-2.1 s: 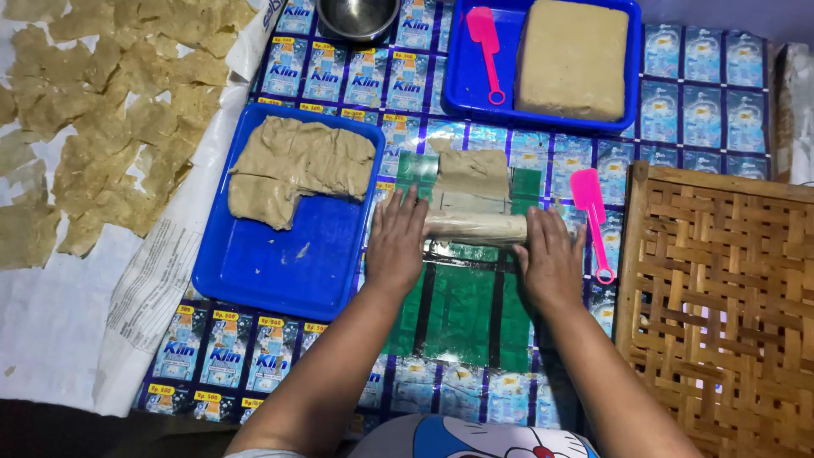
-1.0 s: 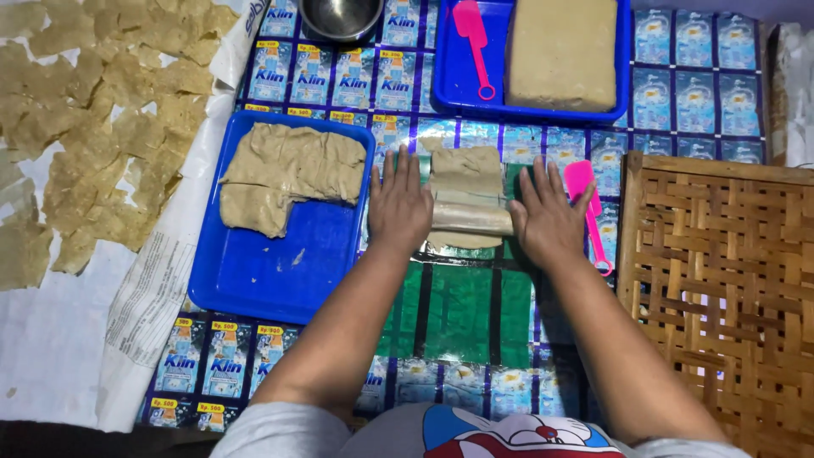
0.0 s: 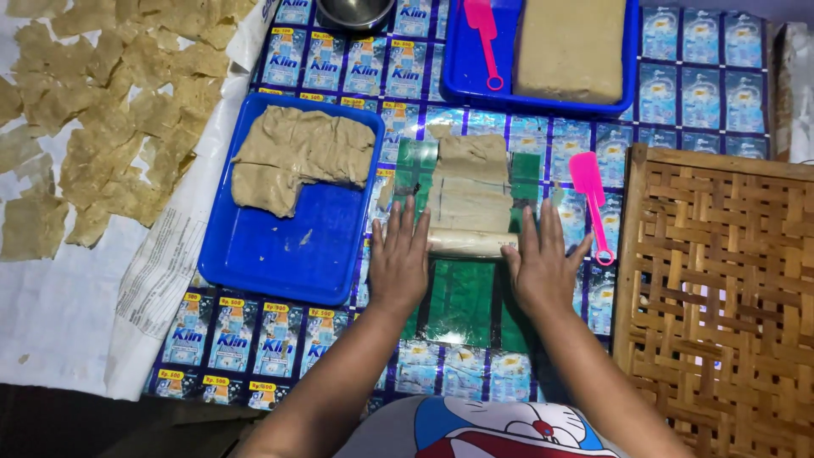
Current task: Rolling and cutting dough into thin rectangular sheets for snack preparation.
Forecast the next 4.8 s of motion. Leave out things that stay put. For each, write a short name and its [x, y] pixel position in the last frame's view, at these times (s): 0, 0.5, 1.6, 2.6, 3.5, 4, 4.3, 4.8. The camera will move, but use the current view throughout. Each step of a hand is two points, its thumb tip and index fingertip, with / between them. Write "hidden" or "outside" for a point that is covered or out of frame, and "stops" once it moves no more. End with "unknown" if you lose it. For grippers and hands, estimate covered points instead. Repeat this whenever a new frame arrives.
wooden rolling pin: [471, 244] [474, 192] [474, 221] [467, 218] [553, 195] [571, 192] stops
pink plastic spatula: [591, 204] [591, 204] [591, 204] [591, 204] [591, 204] [594, 187] [597, 192] [540, 271]
left hand: [430, 243]/[428, 210] [441, 151]/[431, 118] [438, 177]/[430, 144] [435, 201]/[426, 171] [339, 253]/[350, 201] [333, 252]/[342, 198] [358, 238]/[342, 199] [457, 278]/[452, 239]
right hand: [504, 247]/[528, 209] [510, 159]/[530, 125] [505, 187]/[526, 154] [496, 210]/[522, 174] [546, 240]/[573, 227] [583, 202]/[593, 215] [597, 211]/[613, 204] [534, 284]/[544, 293]

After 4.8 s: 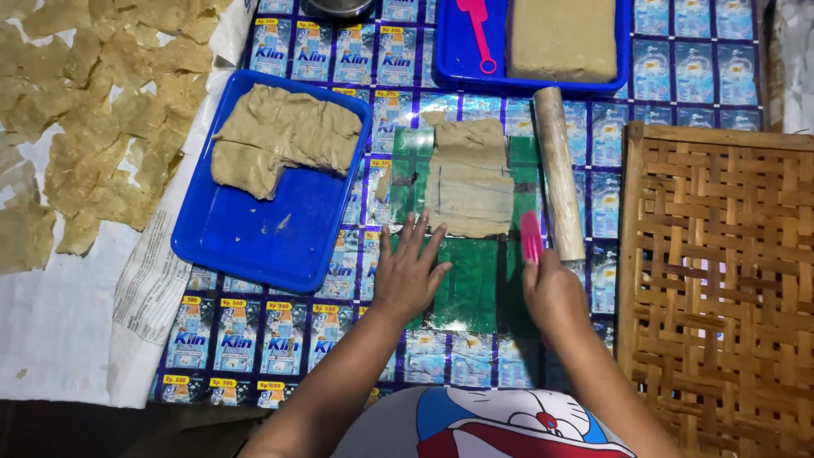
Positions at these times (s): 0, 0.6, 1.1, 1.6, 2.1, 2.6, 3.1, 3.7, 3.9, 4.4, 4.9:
pink plastic spatula: [533, 252] [512, 265] [511, 243] [512, 212] [578, 204] [569, 190] [524, 187] [484, 196] [468, 242] [452, 263] [452, 235]
right hand: [530, 266]/[540, 275] [509, 273]/[517, 287] [509, 250]/[515, 264] [512, 223]/[519, 235] [571, 202]/[572, 211] [557, 193]/[560, 198] [520, 190]/[523, 197] [486, 206]/[499, 204] [472, 251]/[485, 254] [455, 265]/[465, 265] [456, 242]/[467, 243]

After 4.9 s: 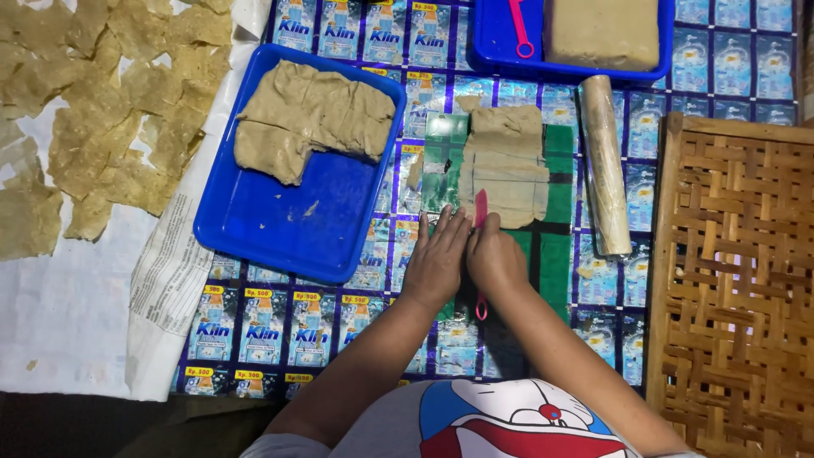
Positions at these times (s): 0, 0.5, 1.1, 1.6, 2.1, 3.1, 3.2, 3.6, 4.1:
pink plastic spatula: [481, 225] [542, 206] [581, 207] [579, 208] [562, 214] [539, 258] [558, 253] [569, 216] [571, 188]
small dough scrap: hidden hidden hidden hidden hidden hidden hidden [530, 197] [557, 134]
right hand: [477, 232]/[486, 233] [544, 225]/[551, 210] [574, 214]/[576, 215] [571, 212]/[573, 214] [547, 215]/[554, 217] [536, 266]/[527, 250] [566, 264]/[556, 238] [562, 214]/[557, 202] [556, 188]/[560, 196]

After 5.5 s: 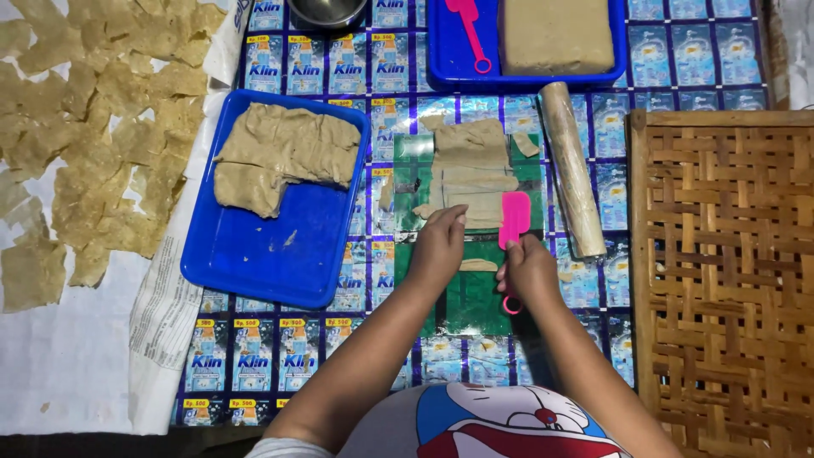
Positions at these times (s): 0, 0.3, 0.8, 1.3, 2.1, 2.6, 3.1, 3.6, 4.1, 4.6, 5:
pink plastic spatula: [514, 240] [508, 238] [483, 234] [506, 219] [598, 242] stops
thin dough rectangle: [477, 210] [474, 210] [448, 221] [521, 203] [666, 168] [679, 137] [684, 137] [680, 140] [673, 165] [671, 181] [652, 173]
woven bamboo tray: [728, 274] [728, 274] [728, 274] [728, 274] [728, 274] [728, 274] [728, 274] outside outside [804, 302] [775, 300]
left hand: [462, 220]/[469, 207] [467, 209]/[473, 207] [426, 185]/[457, 201] [458, 205]/[462, 198] [643, 145]/[654, 137] [668, 109]/[686, 73] [670, 108]/[678, 87] [670, 112]/[675, 90] [657, 137]/[666, 117] [654, 147]/[659, 143] [653, 159]/[664, 130]
right hand: [511, 247]/[507, 258] [495, 247]/[501, 257] [484, 260]/[494, 242] [509, 231]/[508, 224] [725, 182]/[705, 174] [706, 159]/[700, 154] [707, 162]/[700, 152] [642, 246]/[677, 238] [645, 292]/[670, 283] [641, 308]/[667, 297] [654, 289]/[673, 285]

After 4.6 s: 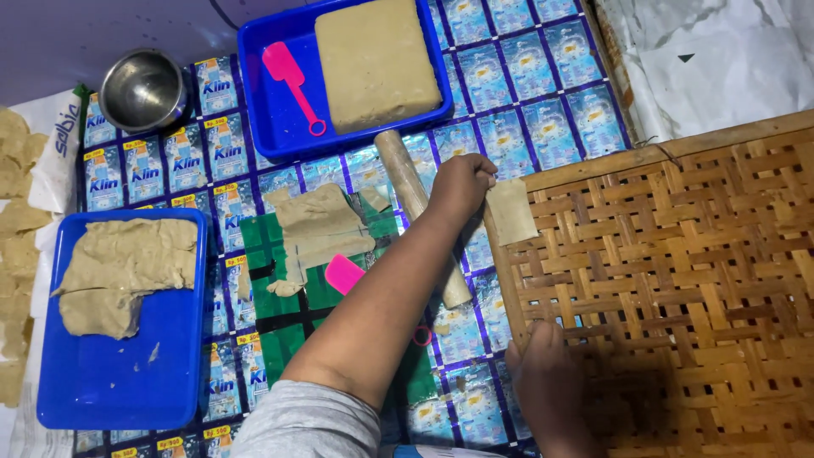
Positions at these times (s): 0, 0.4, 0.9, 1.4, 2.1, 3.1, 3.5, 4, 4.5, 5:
pink plastic spatula: [348, 277] [348, 277] [332, 302] [285, 328] [358, 302] [315, 330] [303, 279] [313, 181] [330, 212] [353, 202]
thin dough rectangle: [511, 211] [492, 204] stops
narrow dough strip: [307, 343] [307, 343] [307, 343] [307, 343] [307, 343] [316, 286] [314, 272] [311, 256] stops
small dough scrap: [374, 198] [374, 198] [374, 198] [374, 198] [374, 198] [374, 198] [374, 198] [374, 198] [374, 198] [377, 181]
woven bamboo tray: [677, 305] [653, 306] [610, 283] stops
left hand: [487, 181]/[492, 175] [474, 200]/[480, 168] [265, 309]/[252, 287] [258, 294]/[243, 272] [285, 352]/[280, 328] [269, 345]/[268, 326] [270, 347]/[267, 326] [251, 217]/[252, 194] [270, 205]/[283, 184] [271, 242]/[272, 215]
right hand: [514, 347]/[533, 332] [513, 329]/[529, 322] [376, 322]/[375, 295] [350, 326]/[329, 304] [400, 303]/[399, 293] [406, 323]/[374, 305] [379, 280]/[362, 261] [371, 178]/[357, 170] [394, 231]/[391, 202] [412, 225]/[411, 196]

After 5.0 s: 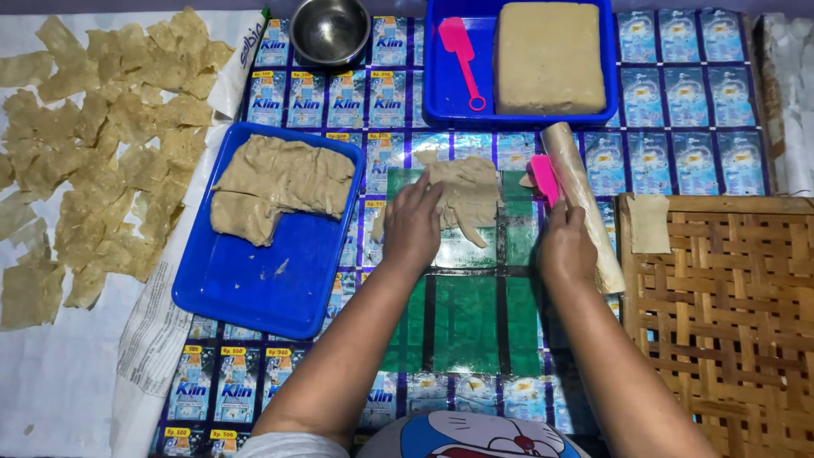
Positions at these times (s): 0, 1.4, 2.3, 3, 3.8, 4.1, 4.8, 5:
wooden rolling pin: [584, 206] [461, 286] [470, 187] [467, 188] [465, 225] [462, 237] [463, 253] [460, 266]
pink plastic spatula: [551, 192] [580, 222] [598, 227] stops
small dough scrap: [528, 181] [543, 191] stops
left hand: [438, 211]/[444, 187] [424, 307]/[428, 269] [430, 208]/[425, 173] [424, 161]/[418, 168] [433, 216]/[424, 185] [429, 239]/[421, 206] [423, 252]/[420, 225] [418, 276]/[416, 245]
right hand: [557, 229]/[563, 201] [570, 247]/[587, 240] [512, 202]/[515, 166] [508, 170]/[520, 177] [493, 217]/[520, 179] [496, 237]/[526, 196] [491, 257]/[519, 218] [490, 288]/[516, 245]

